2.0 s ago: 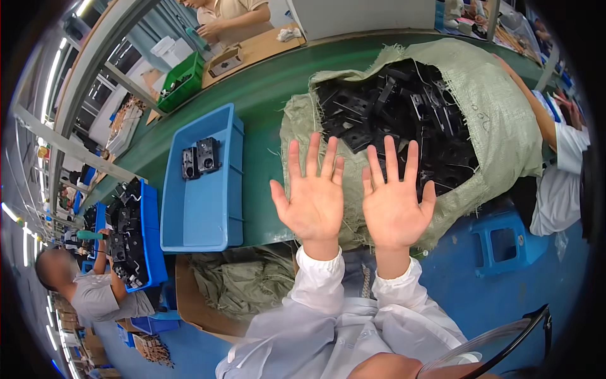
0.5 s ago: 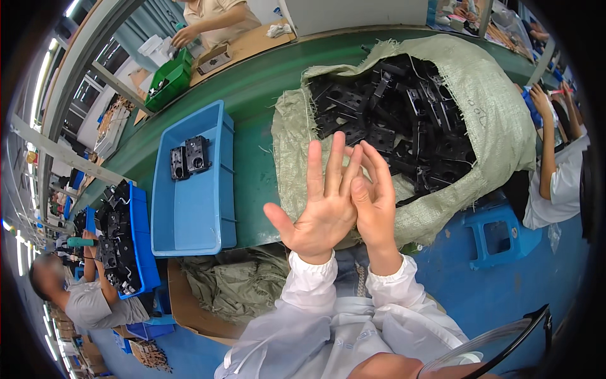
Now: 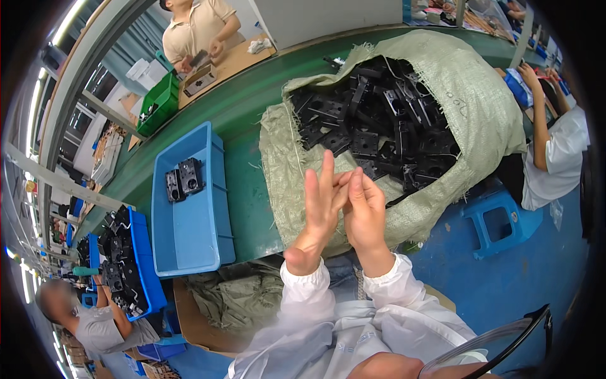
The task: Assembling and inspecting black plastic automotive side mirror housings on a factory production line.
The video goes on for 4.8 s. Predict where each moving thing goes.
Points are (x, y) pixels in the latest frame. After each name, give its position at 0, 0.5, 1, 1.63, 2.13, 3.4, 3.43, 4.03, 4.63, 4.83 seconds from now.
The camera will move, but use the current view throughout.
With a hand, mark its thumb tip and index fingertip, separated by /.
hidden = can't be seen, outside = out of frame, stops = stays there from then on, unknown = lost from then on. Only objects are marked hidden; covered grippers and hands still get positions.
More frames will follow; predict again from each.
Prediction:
black gear plate with white gears and metal crank: (334, 63) (334, 63) (334, 63) (287, 64) (269, 63) (25, 171) hidden hidden hidden hidden
black plastic housing cover: hidden hidden hidden hidden hidden hidden hidden (261, 43) (274, 24) (263, 27)
left hand: (275, 258)/(305, 166) (300, 174)/(295, 153) (282, 91)/(279, 91) (294, 96)/(290, 93) (261, 93)/(257, 98) (193, 114)/(201, 112) (193, 113)/(201, 112) (212, 103)/(226, 103) (265, 115)/(259, 106) (274, 119)/(264, 102)
right hand: (355, 179)/(335, 181) (351, 175)/(349, 176) (358, 180)/(358, 159) (358, 187)/(365, 158) (348, 183)/(359, 154) (343, 113)/(351, 94) (339, 114)/(349, 94) (266, 114)/(275, 46) (273, 93)/(285, 29) (265, 98)/(275, 32)

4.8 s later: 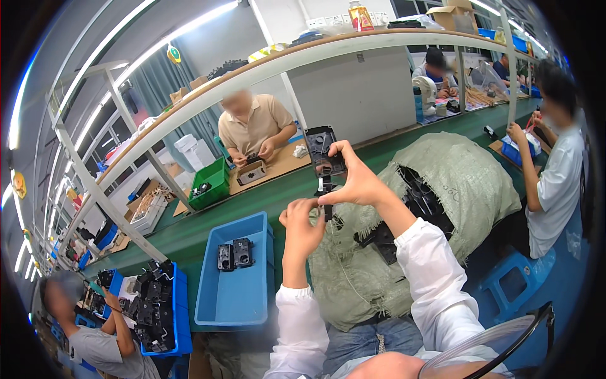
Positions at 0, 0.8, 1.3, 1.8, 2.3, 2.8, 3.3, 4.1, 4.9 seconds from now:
black gear plate with white gears and metal crank: (327, 192) (343, 184) (407, 190) (405, 219) (393, 245) (384, 262) (384, 264) (377, 270) (385, 269)
black plastic housing cover: (324, 151) (348, 136) (419, 146) (430, 171) (418, 211) (404, 227) (404, 229) (388, 236) (392, 231)
black gear plate with white gears and metal crank: hidden (308, 196) (294, 203) (292, 218) (297, 240) stops
left hand: (324, 215)/(318, 202) (295, 205)/(295, 207) (288, 212)/(282, 213) (291, 227)/(289, 233) (307, 259)/(305, 265) (334, 260)/(332, 258) (329, 268)/(327, 251) outside outside
right hand: (323, 200)/(331, 154) (333, 185)/(352, 141) (395, 192)/(421, 155) (397, 218)/(432, 182) (389, 250)/(423, 218) (381, 265)/(413, 234) (381, 269)/(414, 236) (375, 273)/(396, 236) (384, 264)/(398, 233)

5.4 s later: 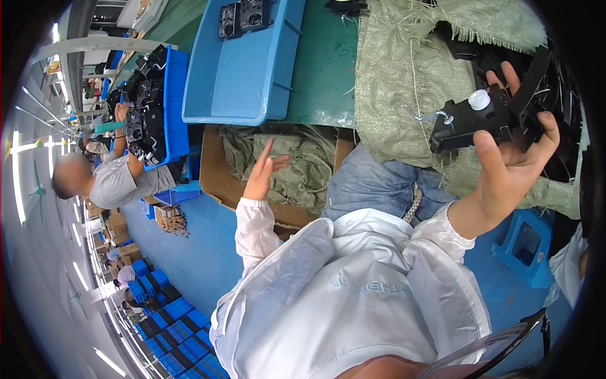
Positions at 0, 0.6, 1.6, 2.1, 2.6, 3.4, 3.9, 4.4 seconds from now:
black gear plate with white gears and metal crank: (471, 120) (472, 120) (465, 120) (460, 115) (447, 115) (481, 115) (494, 112) (476, 124)
black plastic housing cover: (530, 87) (528, 94) (523, 86) (517, 78) (506, 68) (536, 91) (548, 95) (532, 92)
black gear plate with white gears and metal crank: hidden hidden hidden hidden hidden outside outside (388, 1)
left hand: (262, 155)/(269, 140) (347, 161)/(346, 158) (336, 152)/(339, 139) (316, 168)/(316, 160) (354, 147)/(357, 129) outside outside (370, 20)/(360, 27)
right hand: (476, 128)/(537, 105) (479, 126)/(537, 107) (471, 124)/(533, 101) (466, 119)/(528, 95) (442, 126)/(512, 90) (471, 122)/(531, 108) (484, 122)/(541, 115) (465, 130)/(525, 106)

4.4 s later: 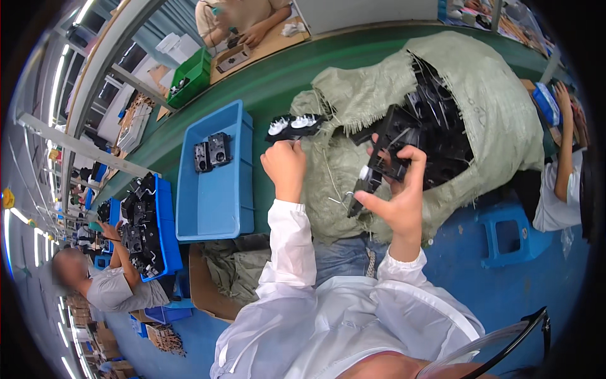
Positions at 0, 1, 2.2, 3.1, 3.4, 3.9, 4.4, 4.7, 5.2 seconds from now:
black gear plate with white gears and metal crank: (365, 188) (328, 184) (395, 171) (366, 166) (366, 170) (375, 174) (379, 170) (362, 171) (344, 171)
black plastic housing cover: (396, 140) (477, 175) (459, 193) (417, 187) (403, 175) (399, 175) (392, 173) (375, 179) (358, 174)
left hand: (297, 143)/(292, 150) (328, 201)/(332, 184) (394, 191)/(383, 163) (352, 192)/(346, 149) (351, 194)/(348, 155) (361, 191)/(361, 160) (365, 192)/(367, 158) (368, 227)/(357, 155) (355, 210)/(340, 157)
right hand: (358, 195)/(398, 153) (473, 195)/(488, 182) (479, 193)/(476, 155) (401, 209)/(423, 161) (394, 219)/(409, 166) (388, 216)/(395, 178) (382, 211)/(389, 143) (386, 198)/(375, 146) (368, 213)/(349, 130)

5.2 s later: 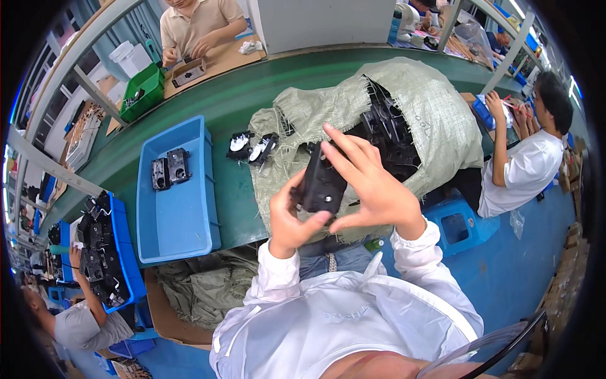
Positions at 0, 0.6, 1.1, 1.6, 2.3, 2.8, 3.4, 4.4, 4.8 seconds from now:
black gear plate with white gears and metal crank: (314, 180) (290, 167) (281, 158) (284, 159) (281, 162) (284, 159) (271, 164) (274, 176) (183, 194)
black plastic housing cover: (327, 182) (304, 156) (285, 142) (293, 150) (293, 147) (297, 147) (285, 157) (278, 168) (185, 198)
left hand: (329, 212)/(308, 168) (315, 194)/(281, 145) (288, 159)/(275, 137) (296, 158)/(278, 143) (287, 155)/(279, 141) (295, 158)/(284, 143) (300, 183)/(284, 165) (286, 200)/(266, 177) (183, 201)/(178, 194)
right hand: (338, 214)/(326, 143) (309, 180)/(302, 134) (296, 149)/(297, 127) (300, 143)/(296, 132) (303, 136)/(294, 141) (306, 136)/(298, 135) (302, 138)/(287, 127) (296, 146)/(281, 158) (260, 184)/(249, 176)

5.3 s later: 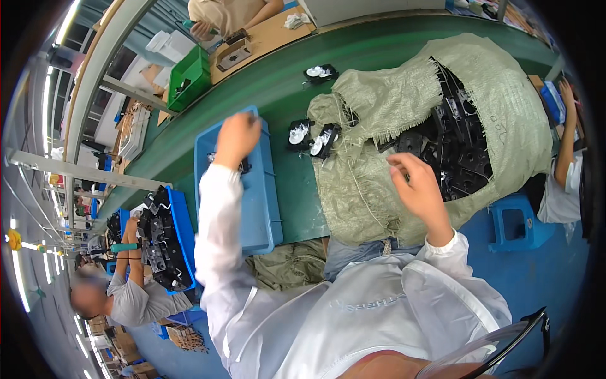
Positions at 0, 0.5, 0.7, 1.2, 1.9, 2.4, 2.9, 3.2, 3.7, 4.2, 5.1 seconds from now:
black gear plate with white gears and metal crank: (320, 73) (308, 75) (297, 74) (283, 138) (349, 160) (356, 158) (354, 154) (348, 157) (361, 170) (363, 173) (348, 164)
black plastic housing cover: hidden (411, 150) (398, 139) (405, 151) (393, 151) (379, 151) (372, 145) (368, 148) (379, 164) (379, 167) (362, 158)
left hand: (255, 124)/(251, 120) (289, 86)/(287, 84) (280, 73)/(275, 72) (235, 107)/(252, 109) (317, 122)/(331, 134) (320, 120)/(335, 135) (319, 124)/(331, 131) (321, 127)/(333, 136) (333, 137)/(342, 149) (337, 137)/(350, 149) (374, 181)/(340, 139)
right hand: (392, 171)/(390, 161) (416, 170)/(420, 155) (395, 153)/(408, 138) (414, 146)/(425, 134) (394, 189)/(405, 142) (395, 170)/(386, 152) (387, 165)/(378, 143) (378, 167)/(369, 143) (383, 159)/(373, 113) (385, 153)/(366, 123) (383, 149)/(369, 115)

